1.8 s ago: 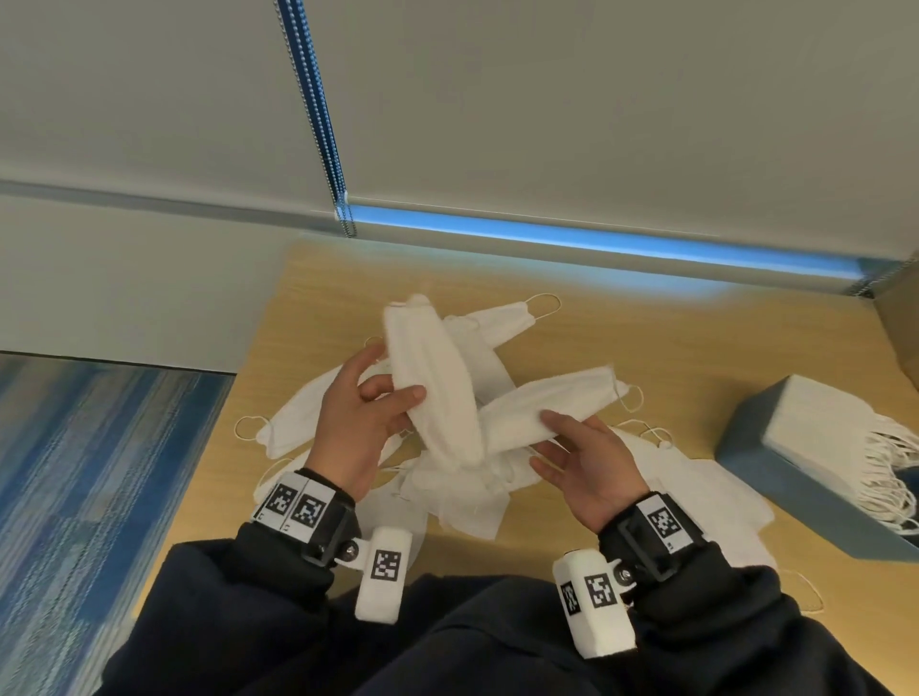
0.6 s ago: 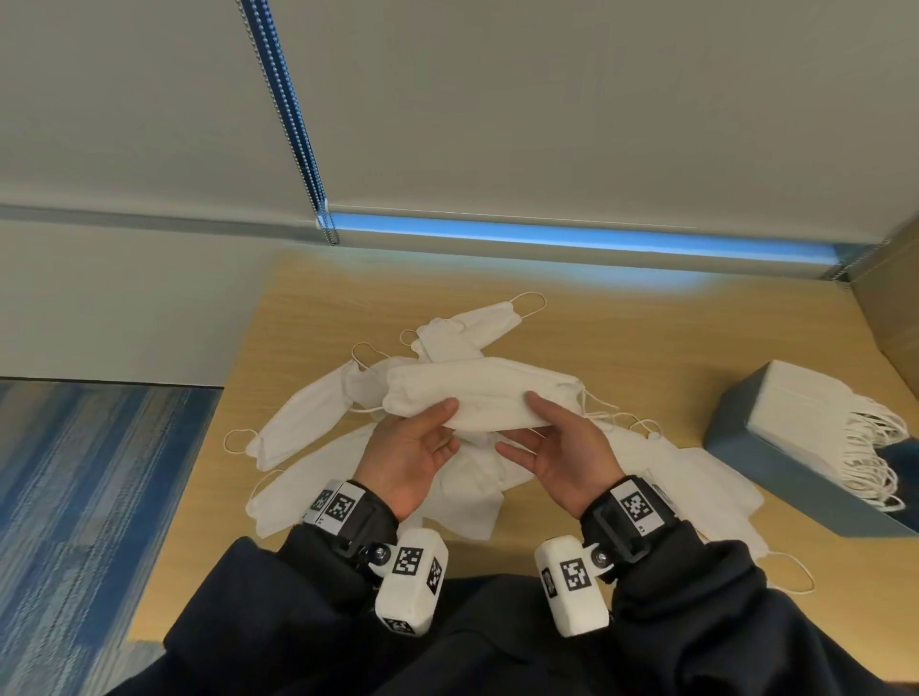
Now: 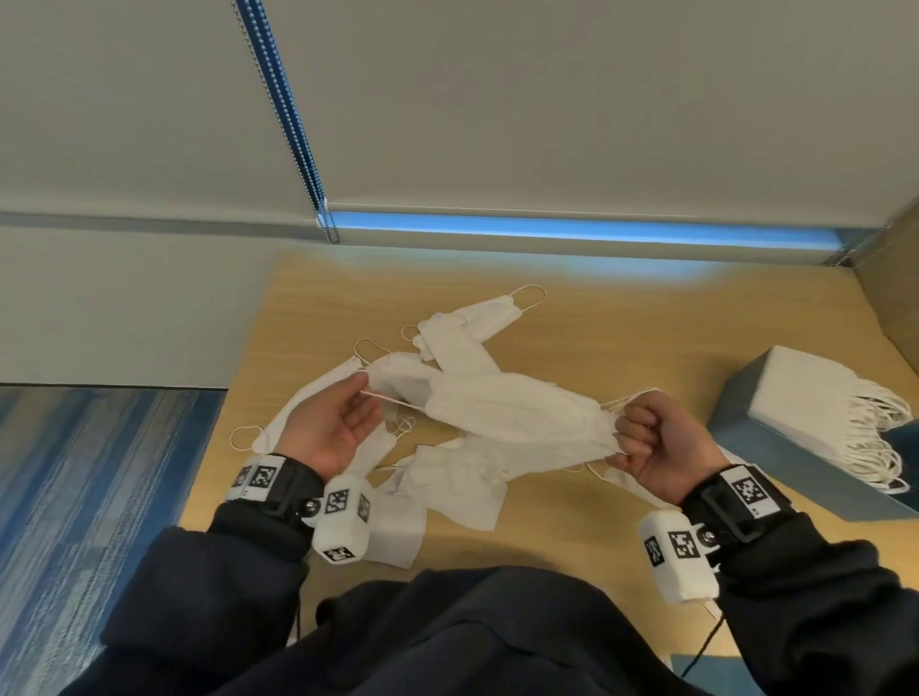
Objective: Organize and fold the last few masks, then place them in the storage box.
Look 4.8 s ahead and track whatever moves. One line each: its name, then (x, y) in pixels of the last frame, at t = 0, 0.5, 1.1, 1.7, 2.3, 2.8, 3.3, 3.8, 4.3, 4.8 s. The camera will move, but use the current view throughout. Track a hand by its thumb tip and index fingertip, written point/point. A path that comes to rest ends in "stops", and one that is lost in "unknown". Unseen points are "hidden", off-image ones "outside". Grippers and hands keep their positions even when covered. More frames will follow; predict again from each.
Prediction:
white folded face mask: (514, 408) (576, 403) (633, 363) (661, 336) (588, 355) (501, 491) (500, 500) stops
white folded face mask: hidden (610, 451) (649, 438) (678, 406) hidden hidden hidden hidden hidden hidden
white folded face mask: (366, 452) (366, 452) (366, 452) (366, 452) (366, 452) (366, 452) (334, 466) (335, 366) (412, 323) (462, 372)
white folded face mask: (553, 453) (553, 453) (553, 453) (553, 453) (553, 453) (553, 453) (556, 426) (594, 371) (561, 383) (529, 373)
left hand: (365, 379)/(368, 381) (470, 451)/(470, 436) (578, 448)/(574, 425) (602, 446)/(594, 422) (399, 319)/(400, 327) (393, 482)/(392, 470) (333, 471)/(331, 439) (366, 380)/(367, 365) (417, 327)/(426, 352) (441, 383)/(460, 325)
right hand: (625, 406)/(659, 422) (664, 344)/(670, 375) (694, 249)/(713, 300) (749, 223)/(764, 281) (732, 357)/(771, 375) (623, 489)/(614, 479) (579, 455)/(580, 419) (611, 361)/(613, 371) (554, 397)/(546, 380) (519, 407)/(511, 376)

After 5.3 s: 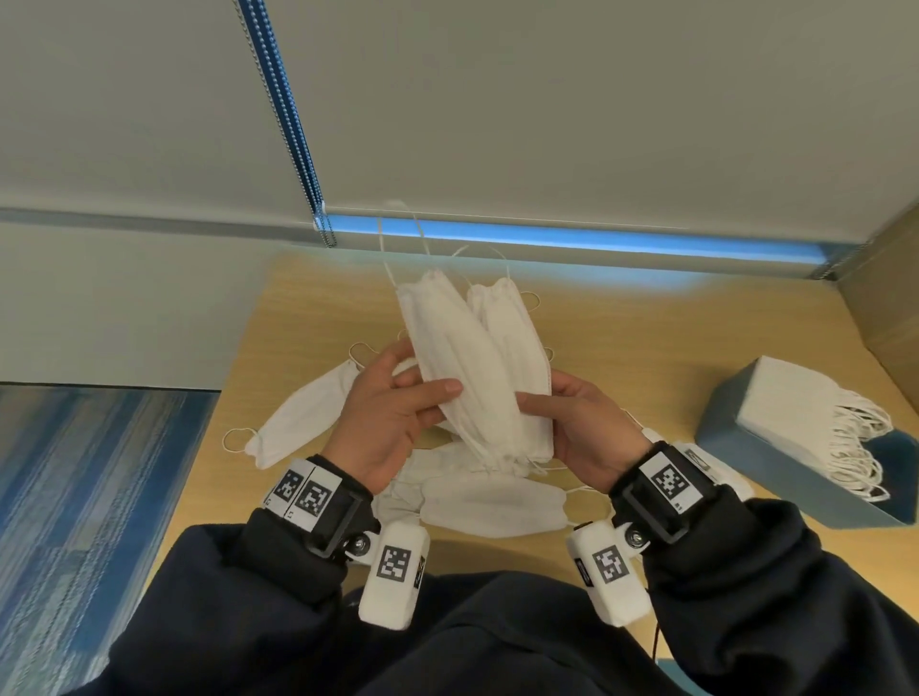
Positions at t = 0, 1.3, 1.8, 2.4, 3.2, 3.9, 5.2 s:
white folded face mask: (459, 366) (431, 379) (476, 424) (492, 510) (504, 517) stops
white folded face mask: (432, 394) (432, 394) (432, 394) (432, 394) (432, 394) (448, 415) (443, 374)
white folded face mask: (694, 489) (694, 489) (694, 489) (694, 489) (694, 489) (669, 473) (644, 410)
left hand: (458, 388)/(438, 344) (294, 276)/(284, 304) (321, 374)/(292, 386) (384, 485)/(386, 497) (444, 528)/(453, 504) (427, 386)/(446, 358) (435, 364)/(439, 350)
right hand: (513, 401)/(502, 377) (542, 438)/(536, 438) (615, 445)/(610, 426) (590, 502)/(593, 489) (542, 536)/(528, 470) (655, 516)/(674, 465) (645, 388)/(641, 385)

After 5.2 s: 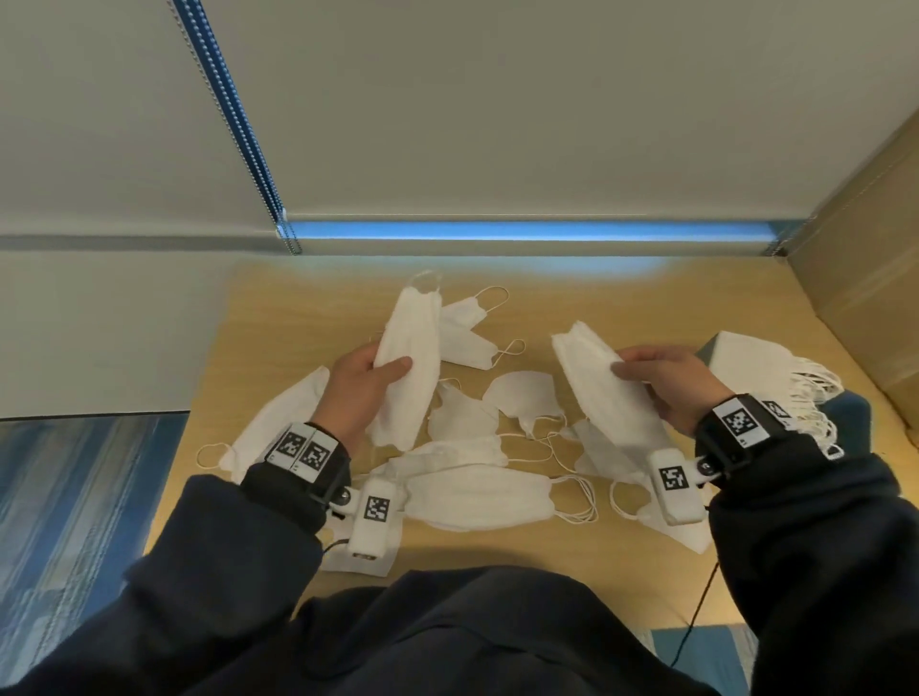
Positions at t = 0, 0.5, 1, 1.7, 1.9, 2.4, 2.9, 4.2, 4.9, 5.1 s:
white folded face mask: (406, 367) (495, 393) (512, 399) (473, 440) (467, 430) (480, 503) (468, 504) (488, 503) stops
white folded face mask: (610, 390) (540, 364) hidden hidden hidden hidden hidden hidden hidden hidden
white folded face mask: (448, 455) (448, 455) (448, 455) (448, 455) (448, 455) (448, 455) (442, 459) (447, 338) (516, 385) (504, 388)
white folded face mask: (277, 420) (277, 420) (277, 420) (277, 420) (277, 420) (277, 420) (277, 420) hidden (305, 410) (350, 357)
left hand: (407, 362)/(409, 348) (498, 396)/(490, 377) (497, 422)/(488, 392) (367, 415)/(344, 435) (290, 369)/(275, 395) (378, 489)/(385, 479) (408, 443)/(413, 434) (412, 332)/(422, 322) (307, 402)/(301, 407) (344, 360)/(345, 354)
right hand: (612, 370)/(608, 367) (533, 388)/(516, 374) (510, 411)/(506, 385) (609, 416)/(601, 385) (615, 433)/(606, 417) (584, 484)/(582, 476) (503, 530)/(491, 452) (454, 352)/(451, 347) (519, 396)/(518, 380) (520, 376)/(513, 370)

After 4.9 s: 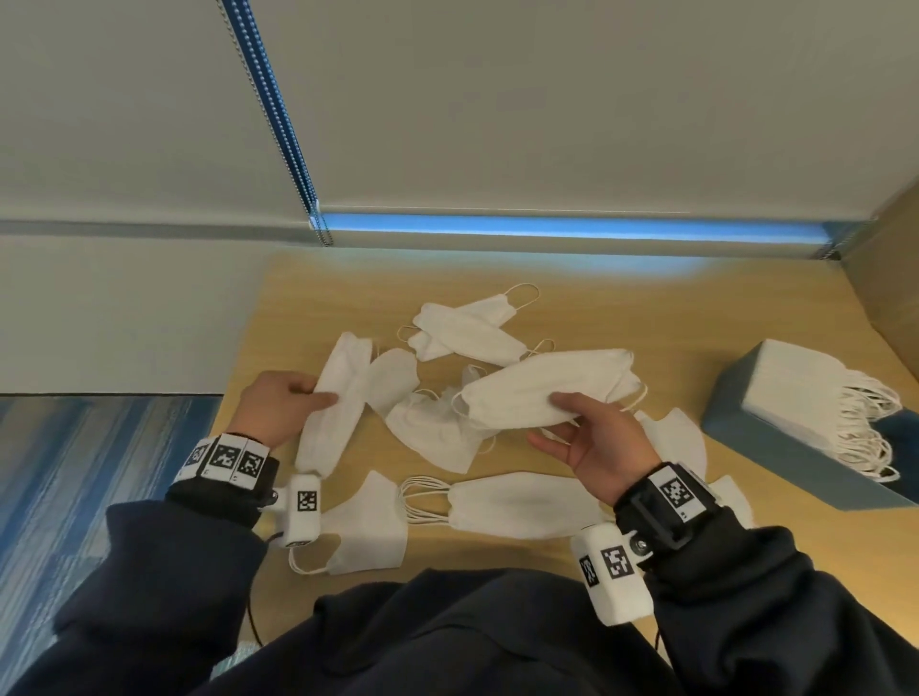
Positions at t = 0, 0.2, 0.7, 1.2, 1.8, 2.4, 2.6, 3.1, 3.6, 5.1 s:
white folded face mask: (549, 389) (537, 392) (513, 408) (581, 357) hidden hidden hidden hidden hidden hidden
white folded face mask: (335, 405) (384, 357) (448, 356) (459, 346) (471, 360) (442, 344) (444, 359) (496, 386) (519, 379) (524, 447)
left hand: (335, 394)/(328, 399) (373, 355)/(375, 349) (430, 341)/(437, 331) (444, 365)/(445, 349) (461, 367)/(452, 342) (442, 354)/(392, 301) (405, 332)/(381, 298) (377, 339)/(378, 337) (409, 359)/(412, 350) (380, 404)/(392, 408)
right hand: (549, 399)/(548, 382) (552, 379)/(544, 373) (532, 389)/(526, 380) (544, 362)/(539, 353) (546, 362)/(505, 351) (502, 385)/(512, 393) (512, 408)/(514, 420) (569, 421)/(590, 424) (602, 405)/(617, 416) (646, 415)/(670, 414)

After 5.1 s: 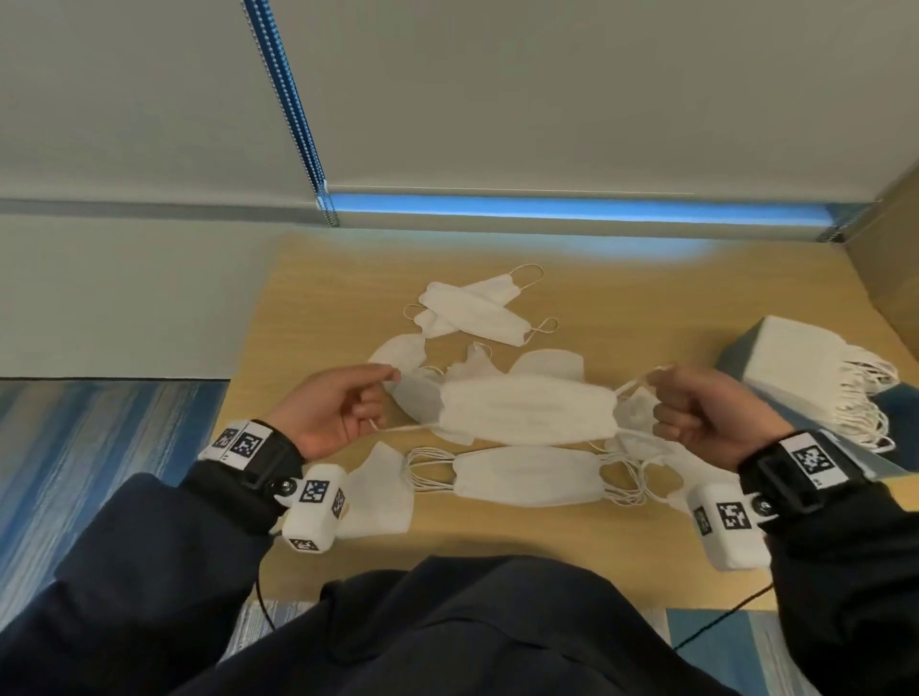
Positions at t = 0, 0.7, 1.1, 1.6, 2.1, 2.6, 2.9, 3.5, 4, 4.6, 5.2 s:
white folded face mask: (527, 410) (527, 472) stops
white folded face mask: (475, 313) (475, 313) (475, 313) (491, 317) (444, 295) (343, 299) (347, 292) (450, 287) (529, 391) (530, 384) (514, 381)
white folded face mask: (492, 290) (492, 290) (492, 290) (492, 290) (492, 290) (445, 323) (493, 287) (537, 344) hidden hidden hidden
left hand: (388, 372)/(399, 378) (484, 483)/(475, 436) (477, 502)/(497, 468) (465, 337)/(486, 301) (412, 292)/(417, 298) (350, 319)/(345, 311) (358, 327)/(351, 315) (439, 301)/(445, 298) (527, 407)/(521, 352) (428, 347)/(388, 372) (357, 359)/(318, 361)
right hand: (647, 384)/(670, 383) (573, 484)/(571, 420) (564, 500)/(548, 441) (548, 333)/(548, 329) (518, 275)/(517, 266) (475, 331)/(476, 308) (493, 315)/(516, 278) (540, 351)/(535, 331) (543, 371)/(525, 382) (579, 407)/(571, 413) (660, 403)/(656, 377)

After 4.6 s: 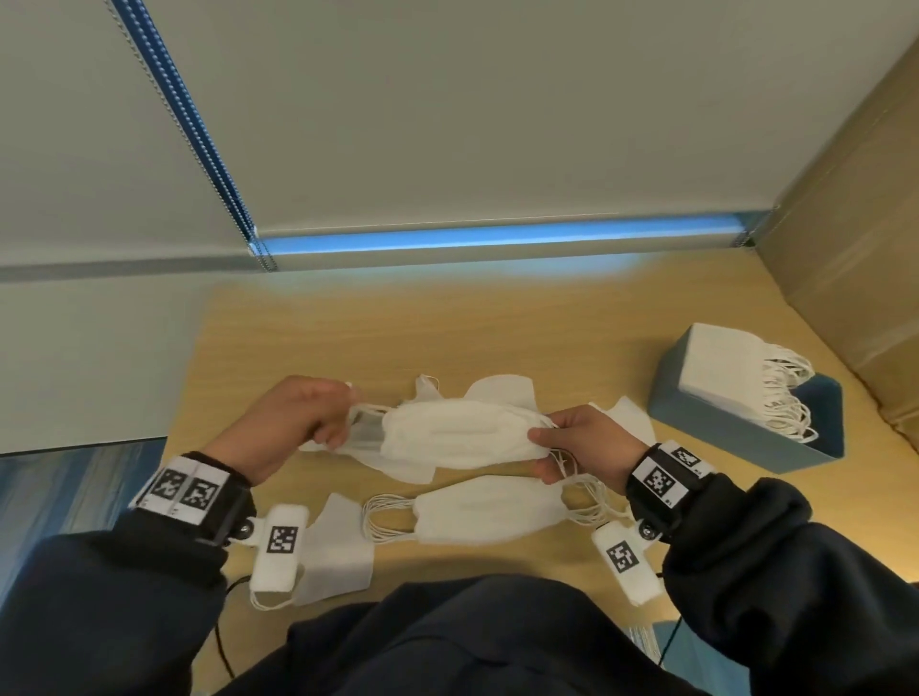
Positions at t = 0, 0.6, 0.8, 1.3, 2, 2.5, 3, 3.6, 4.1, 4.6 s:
white folded face mask: (462, 432) (448, 426) (483, 484) (487, 507) hidden hidden hidden hidden hidden hidden
stack of white face masks: hidden hidden hidden (488, 509) (485, 508) (484, 515) (484, 498) (468, 465) (424, 451) (456, 371)
left hand: (364, 398)/(327, 427) (295, 415)/(254, 422) (373, 488)/(360, 475) (381, 506)/(384, 495) (443, 565)/(454, 507) (477, 525)/(467, 465) (471, 525)/(473, 468) (474, 480)/(465, 457) (428, 462)/(432, 430) (463, 351)/(469, 337)
right hand: (530, 434)/(524, 440) (604, 422)/(597, 397) (610, 456)/(602, 443) (598, 479)/(589, 467) (529, 546)/(496, 462) (524, 541)/(499, 475) (510, 511)/(493, 470) (544, 457)/(553, 455) (589, 344)/(616, 341) (495, 371)/(486, 319)

